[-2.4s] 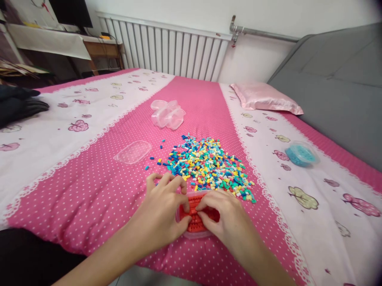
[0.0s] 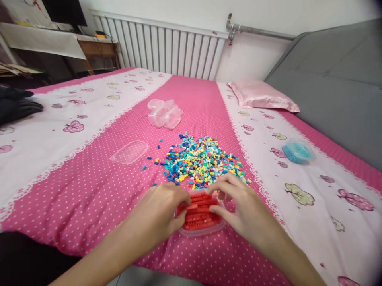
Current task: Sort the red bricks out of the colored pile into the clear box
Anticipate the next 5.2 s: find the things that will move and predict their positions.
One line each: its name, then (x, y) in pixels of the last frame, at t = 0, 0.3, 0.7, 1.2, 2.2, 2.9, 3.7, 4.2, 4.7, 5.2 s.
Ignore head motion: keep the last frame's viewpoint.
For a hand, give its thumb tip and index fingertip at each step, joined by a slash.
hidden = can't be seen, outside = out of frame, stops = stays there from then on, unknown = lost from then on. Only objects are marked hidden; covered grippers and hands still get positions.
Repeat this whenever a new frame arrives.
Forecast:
left hand: (181, 211)/(188, 213) (186, 216)/(190, 221) (188, 215)/(189, 218) (189, 212)/(187, 216) (191, 211)/(188, 215) (187, 208)/(192, 219) (160, 172)/(172, 168) (192, 182)/(196, 181) (192, 178)/(191, 178) (194, 176)/(194, 176)
right hand: (214, 206)/(205, 198) (210, 210)/(207, 211) (208, 207)/(205, 210) (218, 202)/(213, 205) (210, 207)/(209, 208) (201, 210)/(205, 214) (219, 196)/(221, 204) (227, 185)/(223, 189) (216, 181)/(209, 181) (207, 183)/(203, 180)

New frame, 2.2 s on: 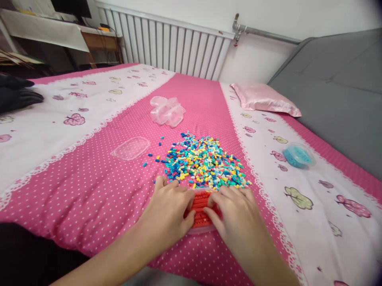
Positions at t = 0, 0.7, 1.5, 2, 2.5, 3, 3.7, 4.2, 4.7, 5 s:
small red brick: hidden hidden hidden hidden hidden hidden hidden (207, 182) (209, 171) (213, 168)
small red brick: hidden hidden hidden hidden hidden hidden hidden (201, 170) (201, 170) (191, 170)
left hand: (191, 209)/(188, 213) (188, 207)/(192, 218) (161, 169)/(173, 165) (193, 181)/(196, 180) (192, 177)/(191, 177) (194, 175)/(194, 175) (198, 164)/(203, 167) (197, 172)/(204, 171) (204, 175)/(204, 174) (194, 177)/(196, 177)
right hand: (209, 206)/(209, 208) (201, 209)/(204, 213) (219, 196)/(221, 204) (228, 186)/(223, 189) (217, 180)/(209, 181) (208, 182)/(203, 179) (204, 184)/(204, 182) (209, 183)/(208, 183) (212, 174)/(206, 172) (213, 168)/(208, 169)

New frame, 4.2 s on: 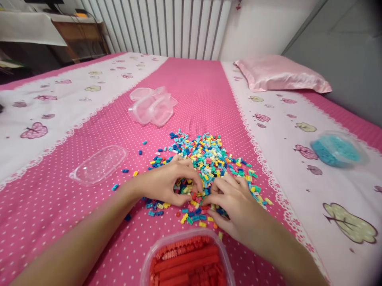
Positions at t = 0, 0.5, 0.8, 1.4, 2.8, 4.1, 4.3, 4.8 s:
small red brick: (205, 208) (207, 195) (212, 192) (205, 198) (203, 193) (208, 190) stops
small red brick: (194, 195) (193, 196) (178, 198) (178, 211) (194, 189) (198, 189) stops
left hand: (188, 198)/(199, 197) (198, 204)/(198, 203) (183, 209)/(185, 211) (180, 212)/(178, 218) (201, 195)/(201, 195) (203, 193)/(206, 192) stops
right hand: (209, 209)/(206, 210) (210, 199)/(201, 198) (212, 191)/(205, 194) (205, 201)/(200, 191) (206, 194)/(209, 202) (209, 193)/(211, 192) (208, 194)/(210, 195) (206, 194)/(207, 192)

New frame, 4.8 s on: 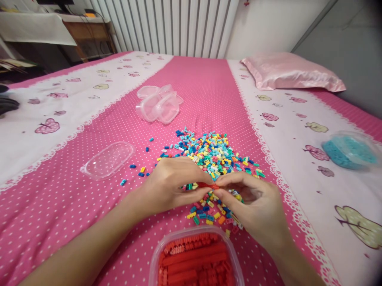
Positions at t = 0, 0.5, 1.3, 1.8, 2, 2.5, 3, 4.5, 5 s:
small red brick: (215, 187) (216, 188) (218, 188) (242, 210) (250, 264) (266, 270) outside outside outside
small red brick: hidden hidden hidden hidden hidden (210, 224) (183, 266) (196, 260) (187, 264)
left hand: (211, 189)/(212, 189) (213, 191)/(213, 190) (213, 189)/(213, 190) (204, 185)/(200, 180) (204, 186)/(203, 182) (211, 230)/(211, 224) (178, 263)/(190, 270) (198, 251)/(189, 254) (190, 247)/(181, 258)
right hand: (214, 190)/(216, 188) (218, 190)/(217, 188) (218, 193)/(216, 190) (245, 208)/(244, 208) (251, 265)/(231, 251) (266, 272)/(267, 269) outside (312, 285)/(315, 276) outside/(319, 279)

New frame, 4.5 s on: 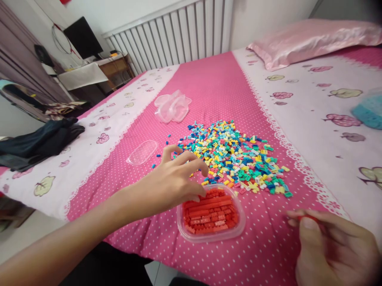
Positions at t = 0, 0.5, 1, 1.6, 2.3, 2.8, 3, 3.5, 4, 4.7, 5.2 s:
small red brick: (308, 218) (309, 218) (308, 219) (308, 219) (309, 219) (308, 219) (305, 218) (280, 206) (279, 205) (276, 204) (276, 202)
small red brick: hidden hidden hidden hidden hidden hidden hidden hidden hidden (186, 169) (191, 175)
left hand: (204, 192)/(199, 196) (198, 190)/(194, 198) (199, 190)/(194, 196) (199, 192)/(201, 198) (194, 193)/(197, 201) (198, 192)/(196, 201) (182, 170)/(189, 173) (188, 165)/(190, 165) (184, 164)/(187, 169) (183, 166)/(183, 165) (191, 174)/(191, 181)
right hand: (300, 216)/(309, 213) (301, 215)/(311, 214) (300, 214)/(312, 213) (301, 213)/(311, 213) (302, 214)/(311, 215) (302, 214)/(312, 213) (301, 213)/(310, 212) (278, 209)/(282, 205) (276, 208)/(278, 202) stops

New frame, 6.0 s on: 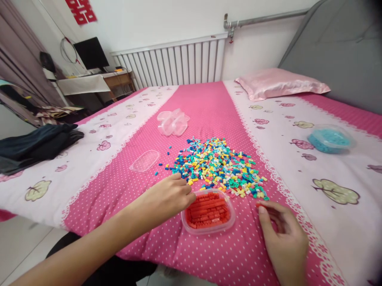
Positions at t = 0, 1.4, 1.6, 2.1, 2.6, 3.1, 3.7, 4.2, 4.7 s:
small red brick: (195, 198) (198, 194) (200, 193) (200, 197) (201, 197) (206, 197) stops
left hand: (189, 201)/(185, 206) (197, 193)/(200, 196) (199, 190)/(203, 194) (194, 197)/(199, 200) (196, 198)/(200, 202) (203, 194)/(208, 201) (204, 193)/(202, 200) (203, 191)/(200, 199) (202, 195)/(201, 198)

